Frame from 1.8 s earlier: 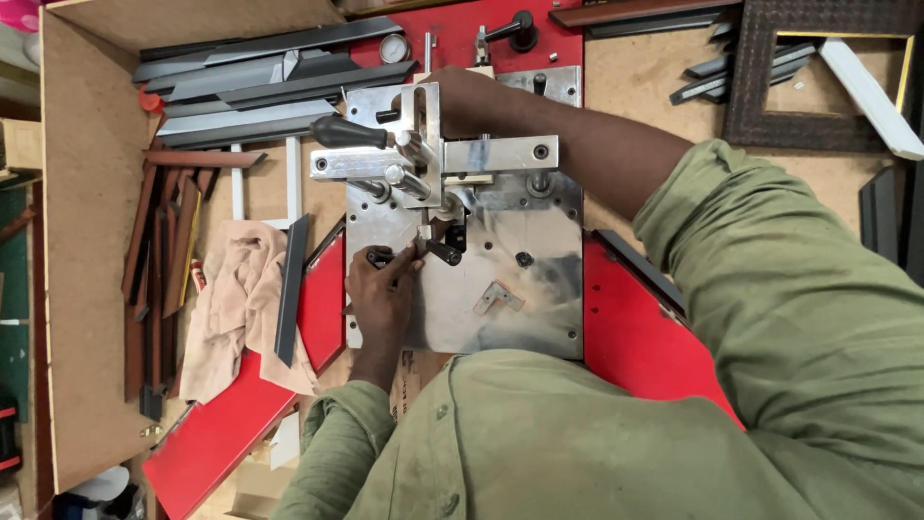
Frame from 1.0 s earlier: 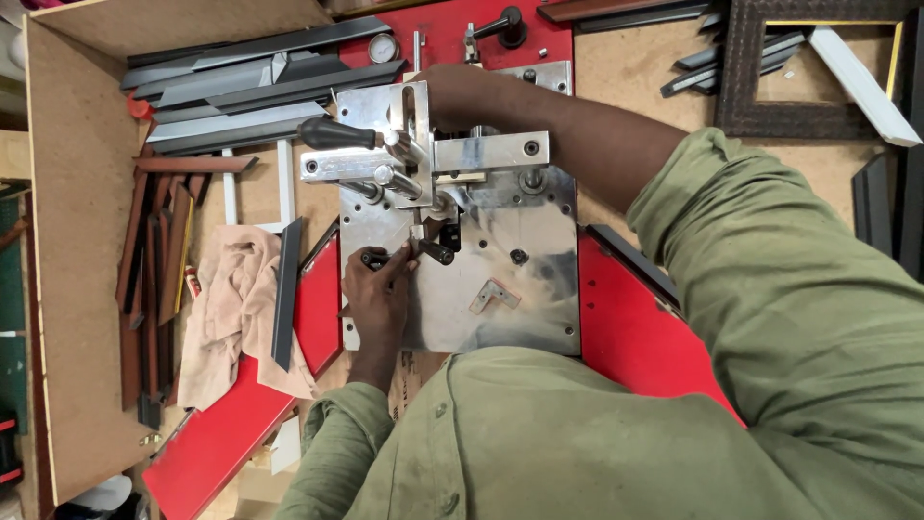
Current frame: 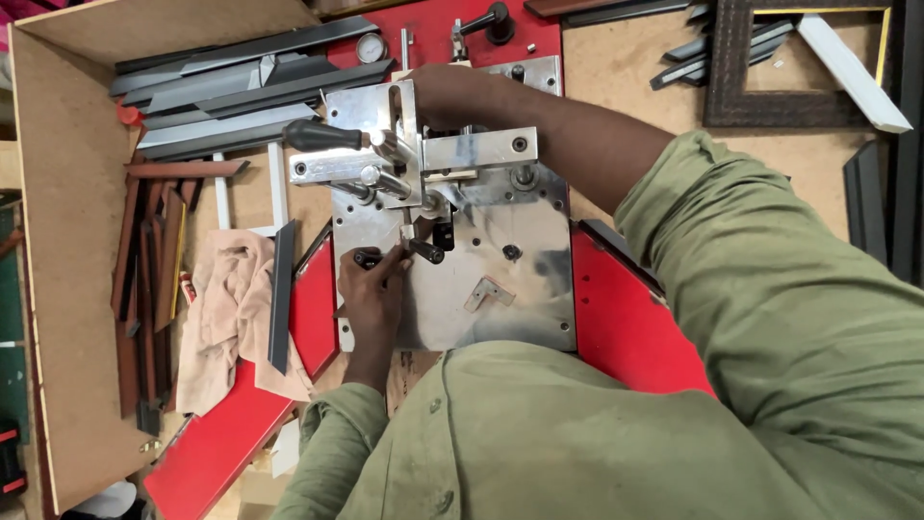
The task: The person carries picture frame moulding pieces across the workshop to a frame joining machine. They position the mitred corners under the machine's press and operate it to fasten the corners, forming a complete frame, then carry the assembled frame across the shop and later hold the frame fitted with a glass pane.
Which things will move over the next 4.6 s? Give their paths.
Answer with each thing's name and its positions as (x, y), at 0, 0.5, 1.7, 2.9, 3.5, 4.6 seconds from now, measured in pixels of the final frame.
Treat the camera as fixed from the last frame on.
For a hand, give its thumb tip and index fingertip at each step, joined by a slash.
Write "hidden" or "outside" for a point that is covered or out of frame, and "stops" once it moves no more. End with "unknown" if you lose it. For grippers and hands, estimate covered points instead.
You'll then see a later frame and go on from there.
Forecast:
right hand: (414, 119)/(405, 113) (416, 117)/(403, 114) (401, 115)/(374, 82) (448, 103)/(460, 90) (443, 90)/(449, 113) (478, 209)/(497, 202)

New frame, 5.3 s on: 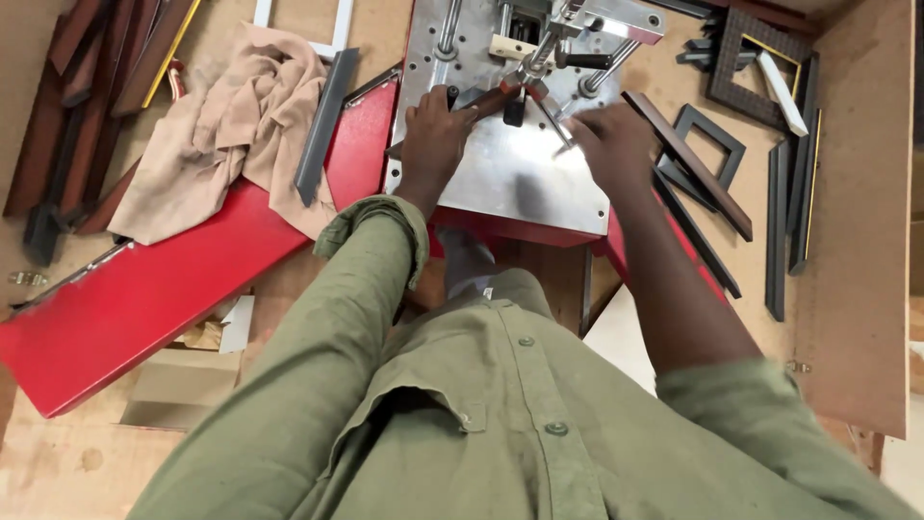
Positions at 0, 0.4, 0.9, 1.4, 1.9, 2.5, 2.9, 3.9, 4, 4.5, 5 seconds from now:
short brown moulding piece: (453, 121) (461, 117) (463, 112) (464, 106) (460, 109) (459, 111) (458, 116) (443, 165) (451, 163) (443, 155) (438, 152)
long brown moulding piece: (697, 234) (697, 234) (700, 201) (606, 187) (592, 155) (586, 162) (589, 166) (594, 200) (606, 209) (606, 179) (601, 183)
left hand: (475, 127)/(476, 109) (477, 126)/(479, 105) (481, 119)/(482, 101) (481, 118)/(472, 101) (449, 128)/(468, 106) (451, 127)/(469, 105) (450, 140)/(470, 107) (447, 165)/(437, 159) (447, 167)/(437, 159) (439, 166)/(456, 138) (417, 174)/(440, 149)
right hand: (570, 128)/(579, 121) (692, 185)/(700, 183) (688, 195)/(690, 194) (591, 188)/(583, 159) (572, 151)/(565, 130) (573, 168)/(563, 146) (575, 174)/(567, 147) (568, 196)/(557, 161) (576, 201)/(565, 167) (586, 192)/(573, 159) (590, 200)/(588, 170)

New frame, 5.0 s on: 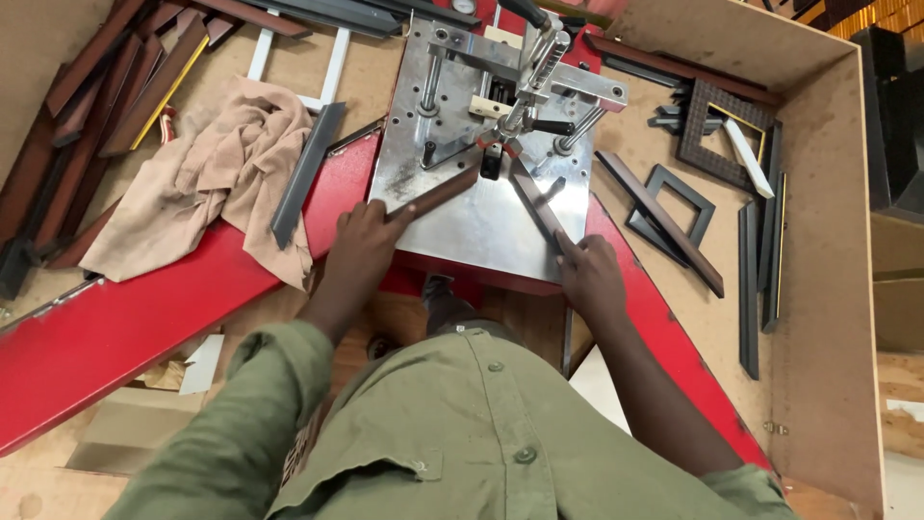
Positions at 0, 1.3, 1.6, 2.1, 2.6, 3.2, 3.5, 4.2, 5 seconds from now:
short brown moulding piece: (411, 211) (436, 175) (438, 170) (435, 173) (437, 171) (436, 166) (436, 165) (445, 225) (431, 222)
long brown moulding piece: (566, 246) (552, 224) (549, 218) (548, 216) (546, 213) (546, 208) (546, 209) (563, 261) (610, 218)
left hand: (391, 231)/(413, 208) (428, 184)/(444, 170) (429, 186)/(443, 168) (428, 190)/(449, 169) (427, 192)/(447, 171) (429, 185)/(448, 165) (431, 182)/(447, 164) (430, 252)/(428, 215) (418, 203)/(436, 197)
right hand: (558, 260)/(556, 232) (528, 214)/(550, 193) (527, 211)/(551, 189) (524, 213)/(548, 191) (525, 213)/(546, 191) (523, 207)/(545, 186) (523, 206)/(546, 186) (548, 269)/(567, 247) (592, 218)/(593, 215)

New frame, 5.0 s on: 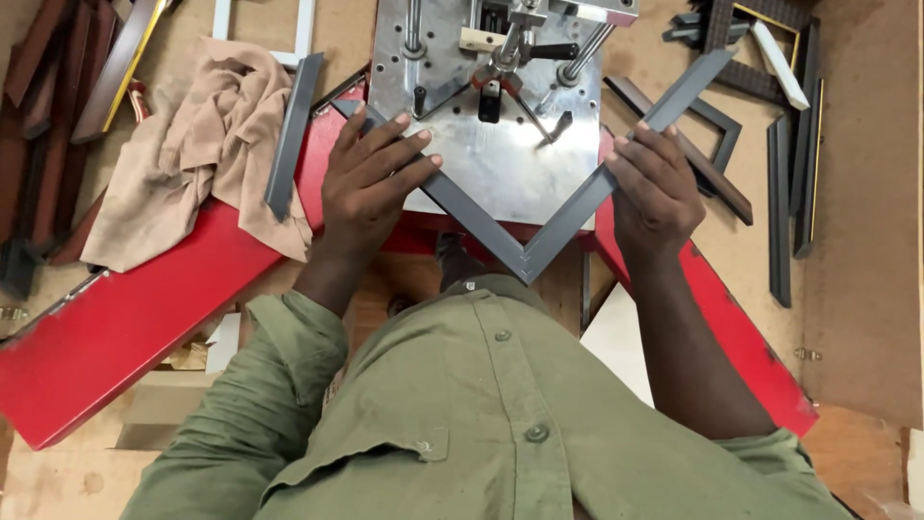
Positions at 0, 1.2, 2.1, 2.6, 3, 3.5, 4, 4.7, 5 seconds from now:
short brown moulding piece: (433, 185) (433, 164) stops
long brown moulding piece: (628, 162) (557, 203) stops
short brown moulding piece with grey back: (294, 134) (301, 112) (317, 122) (412, 140) (428, 126) stops
long brown moulding piece: (696, 162) (681, 150) (747, 136) (572, 183) (562, 166) (559, 162) stops
left hand: (416, 166)/(435, 158) (344, 144)/(336, 117) (309, 145)/(310, 79) (401, 167)/(407, 134) (424, 146)/(436, 117) (427, 141)/(439, 114) stops
right hand: (608, 161)/(609, 158) (659, 146)/(672, 134) (702, 164)/(748, 129) (570, 198)/(564, 168) (547, 170)/(538, 139) (548, 165)/(555, 141) (535, 160)/(557, 136) (535, 154)/(557, 128) (535, 154)/(557, 128)

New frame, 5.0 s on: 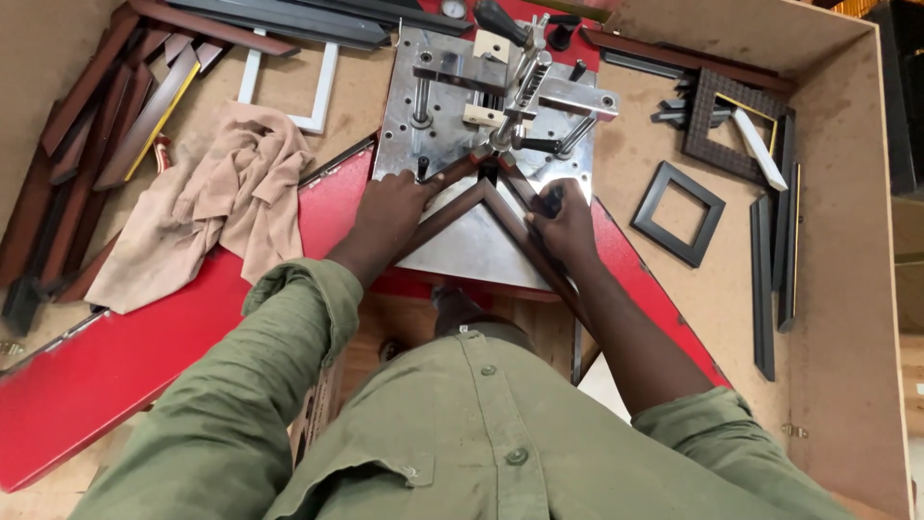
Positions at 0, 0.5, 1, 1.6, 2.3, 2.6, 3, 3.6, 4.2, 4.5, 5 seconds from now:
short brown moulding piece: (432, 225) (438, 289) (806, 146) (526, 262) (518, 201) (520, 222) (537, 223) (541, 223) (543, 210) (541, 212) (543, 254)
long brown moulding piece: (541, 264) (617, 292) (687, 318) (470, 377) (484, 341) (479, 358) (491, 335) (494, 340) (499, 335) (500, 335) (482, 370)
short brown moulding piece with grey back: (432, 183) (433, 212) (438, 221) (350, 358) (370, 341) (381, 357) (387, 357) (384, 356) (389, 350) (389, 351) (366, 372)
long brown moulding piece: (549, 224) (550, 224) (550, 228) (388, 226) (396, 208) (394, 204) (401, 208) (405, 209) (411, 204) (409, 205) (408, 224)
left hand: (424, 196)/(438, 181) (426, 245)/(423, 219) (511, 240)/(537, 213) (370, 251)/(396, 221) (410, 208)/(430, 180) (423, 196)/(432, 182) (424, 202)/(437, 184) (431, 204)/(443, 193) (439, 196)/(446, 190) (439, 193)/(443, 184) (417, 235)/(433, 202)
right hand: (525, 217)/(546, 195) (479, 253)/(458, 238) (766, 231)/(769, 209) (541, 294)/(551, 266) (542, 238)/(540, 215) (540, 252)/(535, 228) (541, 231)/(562, 207) (532, 225)/(555, 204) (536, 217)/(558, 194) (537, 214)/(559, 191) (537, 254)/(572, 208)

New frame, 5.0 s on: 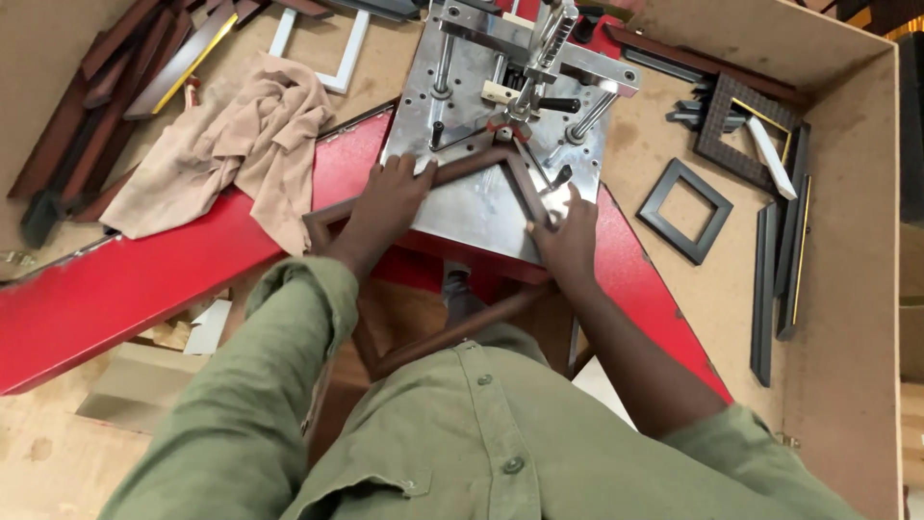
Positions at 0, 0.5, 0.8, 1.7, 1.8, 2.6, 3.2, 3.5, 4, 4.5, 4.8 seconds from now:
short brown moulding piece: (533, 208) (525, 296) (361, 295) (359, 312) (372, 320) (375, 328) (375, 318) (379, 320) (325, 249) (161, 451) outside
long brown moulding piece: (466, 329) (374, 304) (337, 101) (409, 187) (409, 181) (408, 178) (408, 171) (407, 176) (410, 187) (230, 275) (110, 366)
short brown moulding piece with grey back: (354, 321) (277, 161) (561, 54) (533, 203) (529, 193) (534, 193) (532, 184) (533, 185) (533, 212) (420, 241) (302, 236)
long brown moulding piece: (410, 183) (446, 135) (543, 237) (473, 326) (471, 318) (477, 314) (479, 304) (482, 306) (463, 332) (387, 411) (359, 420)
left hand: (418, 194)/(436, 163) (433, 209)/(426, 169) (332, 176)/(266, 101) (406, 196)/(427, 168) (415, 184)/(436, 158) (431, 175)/(447, 156) (434, 163)/(449, 150) (436, 164)/(452, 150) (422, 192)/(434, 166) (229, 303)/(216, 247) (114, 403)/(63, 349)
right hand: (531, 227)/(569, 185) (505, 208)/(506, 185) (505, 264)/(495, 258) (542, 246)/(547, 219) (544, 229)/(538, 203) (525, 204)/(550, 185) (525, 198)/(552, 178) (528, 196)/(553, 175) (528, 228)/(555, 211) (428, 262)/(432, 236) (334, 256)/(330, 228)

